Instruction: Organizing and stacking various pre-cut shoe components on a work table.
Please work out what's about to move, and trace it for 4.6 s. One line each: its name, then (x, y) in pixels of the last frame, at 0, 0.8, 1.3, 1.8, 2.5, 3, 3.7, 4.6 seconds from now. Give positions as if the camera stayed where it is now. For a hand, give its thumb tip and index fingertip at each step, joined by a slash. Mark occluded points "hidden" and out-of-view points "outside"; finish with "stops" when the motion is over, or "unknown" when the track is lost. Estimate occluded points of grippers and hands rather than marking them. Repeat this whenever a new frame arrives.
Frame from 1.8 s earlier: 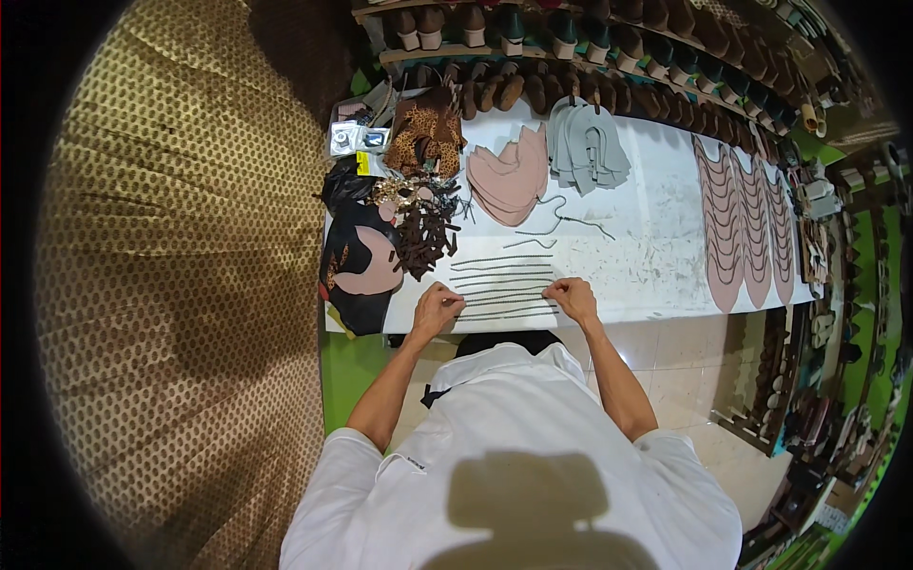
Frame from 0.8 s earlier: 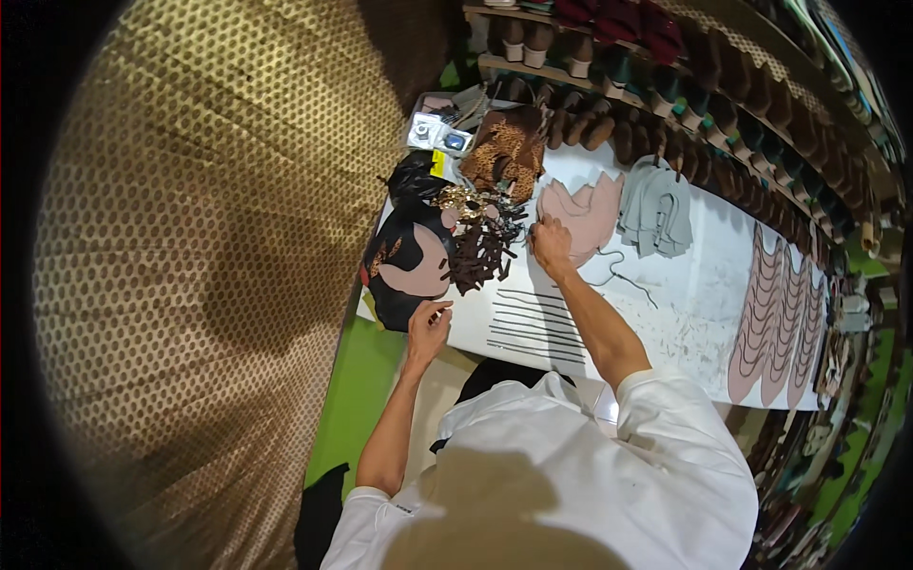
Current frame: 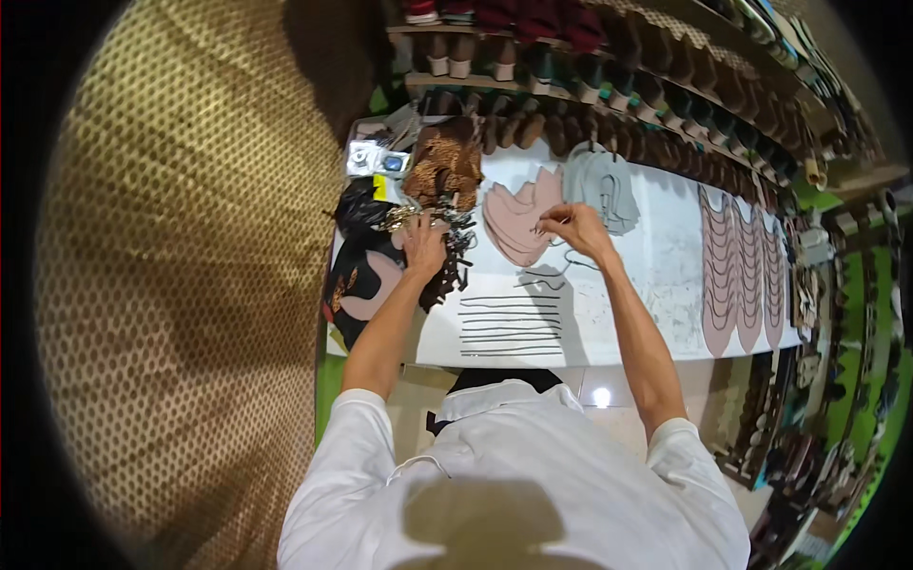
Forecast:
thin black trim strip: hidden (510, 200) (508, 222) (523, 331) (519, 350) (576, 337) (631, 326) (649, 315)
tangled bunch of dark strips: (575, 261) (575, 261) (575, 261) (575, 261) (575, 261) (575, 261) (575, 261) (551, 267)
left hand: (442, 240)/(447, 229) (466, 189)/(465, 185) (455, 190)/(456, 182) (469, 328)/(470, 322) (466, 342)/(469, 334) (520, 325)/(526, 316) (555, 291)/(559, 280) (536, 285)/(535, 280)
right hand: (541, 224)/(543, 224) (529, 207)/(532, 200) (518, 204)/(517, 211) (560, 326)/(557, 325) (559, 343)/(558, 340) (610, 326)/(608, 322) (656, 325)/(656, 324) (546, 276)/(540, 271)

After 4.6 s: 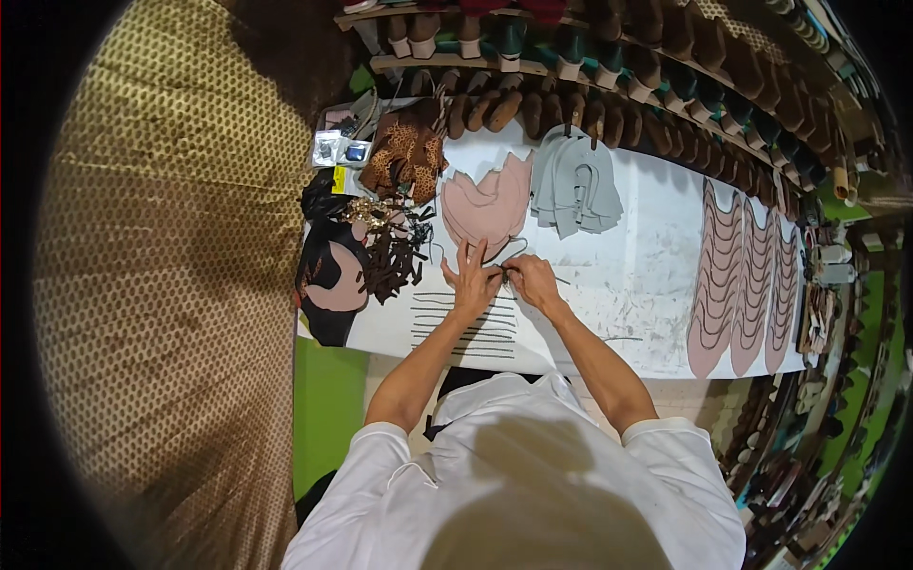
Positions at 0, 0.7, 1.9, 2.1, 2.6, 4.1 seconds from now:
pink U-shaped shoe upper piece: (485, 211) (485, 211) (485, 202) (488, 97) (565, 276) (569, 321)
tangled bunch of dark strips: (508, 266) (417, 244) (423, 235) stops
left hand: (501, 280)/(500, 275) (412, 258)/(410, 253) (499, 251)/(497, 234) (493, 252)/(492, 235) (525, 302)/(533, 277) (562, 355)/(563, 349)
right hand: (511, 272)/(506, 265) (431, 248)/(431, 244) (491, 146)/(496, 141) (513, 104)/(518, 96) (588, 293)/(589, 288) (585, 333)/(589, 325)

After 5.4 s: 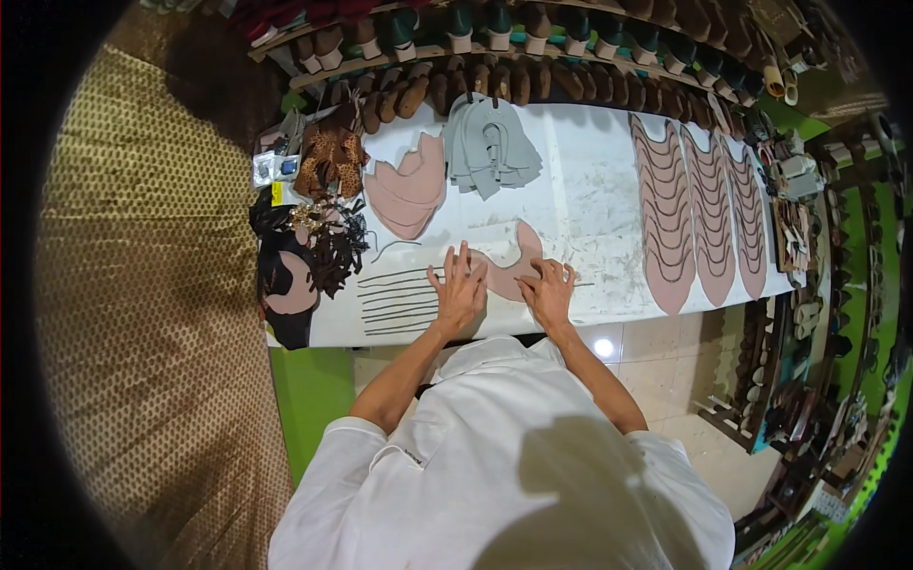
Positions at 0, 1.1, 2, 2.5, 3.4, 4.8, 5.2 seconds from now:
thin black trim strip: (544, 281) (534, 279) (517, 263) (519, 262) (504, 259) stops
left hand: (483, 285)/(487, 269) (462, 276)/(469, 258) (463, 276)/(472, 257) (466, 271)/(473, 250) (473, 275)/(471, 252) (474, 272)/(482, 254) (477, 273)/(485, 253)
right hand: (522, 285)/(523, 280) (511, 271)/(515, 271) (478, 252)/(480, 251) (478, 253)/(482, 250) (495, 258)/(498, 256) stops

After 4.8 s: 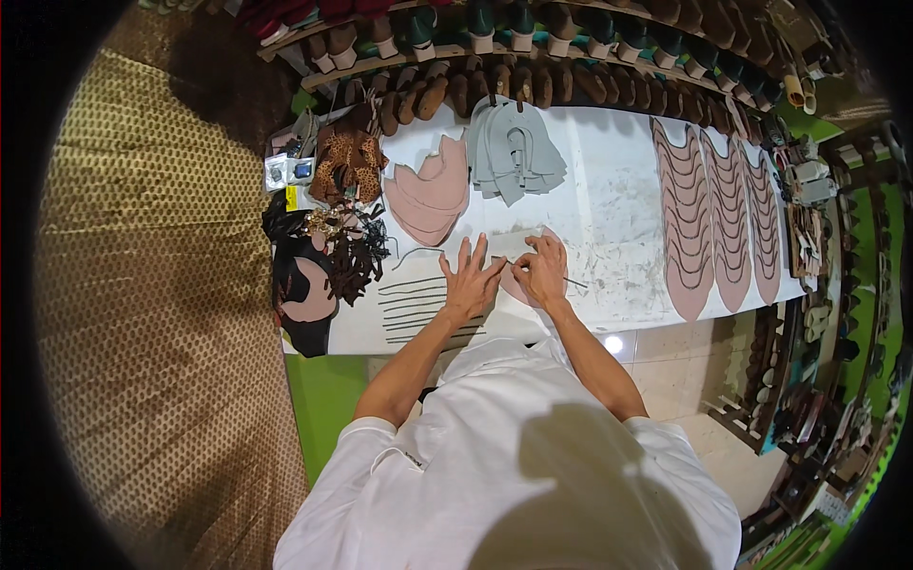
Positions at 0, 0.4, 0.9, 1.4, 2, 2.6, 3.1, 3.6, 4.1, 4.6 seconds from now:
left hand: (497, 279)/(506, 260) (501, 279)/(509, 260) (502, 281)/(509, 261) (501, 280)/(508, 260) (501, 282)/(512, 262) (505, 283)/(517, 268) (512, 289)/(519, 271) (509, 287)/(514, 271) (510, 290)/(519, 272) (510, 296)/(520, 272)
right hand: (516, 269)/(519, 267) (515, 269)/(519, 268) (529, 271)/(533, 266) (526, 279)/(531, 279) (525, 280)/(529, 279) (524, 278)/(528, 277) (539, 286)/(541, 276) (541, 293)/(543, 291) (544, 286)/(549, 282) (547, 277)/(548, 274)

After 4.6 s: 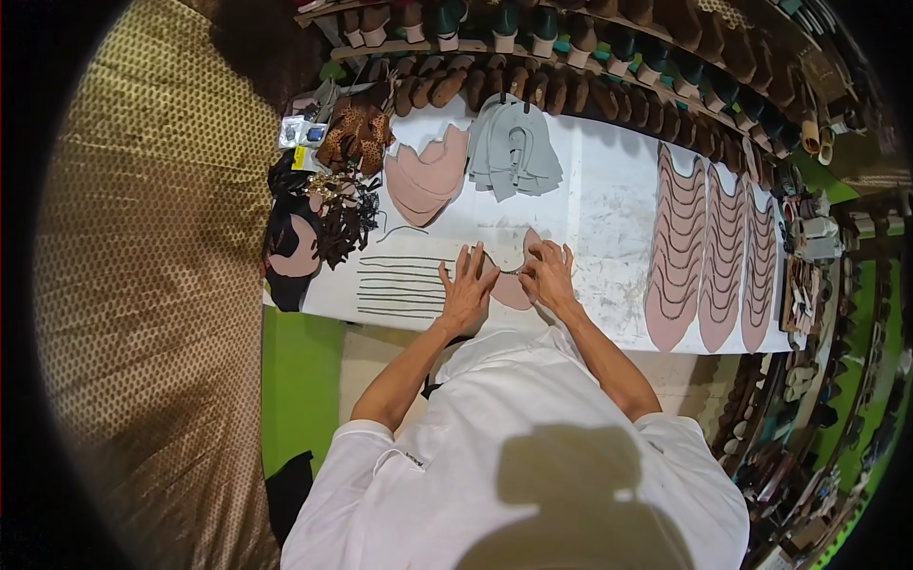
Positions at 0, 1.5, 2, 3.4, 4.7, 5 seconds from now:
pink U-shaped shoe upper piece: (509, 291) (519, 291) (520, 292) (525, 289) stops
left hand: (485, 290)/(500, 269) (503, 292)/(513, 275) (511, 291)/(514, 272) (517, 288)/(523, 270) stops
right hand: (524, 278)/(527, 276) (526, 270)/(527, 268) (532, 276)/(537, 273) (533, 265)/(533, 260) stops

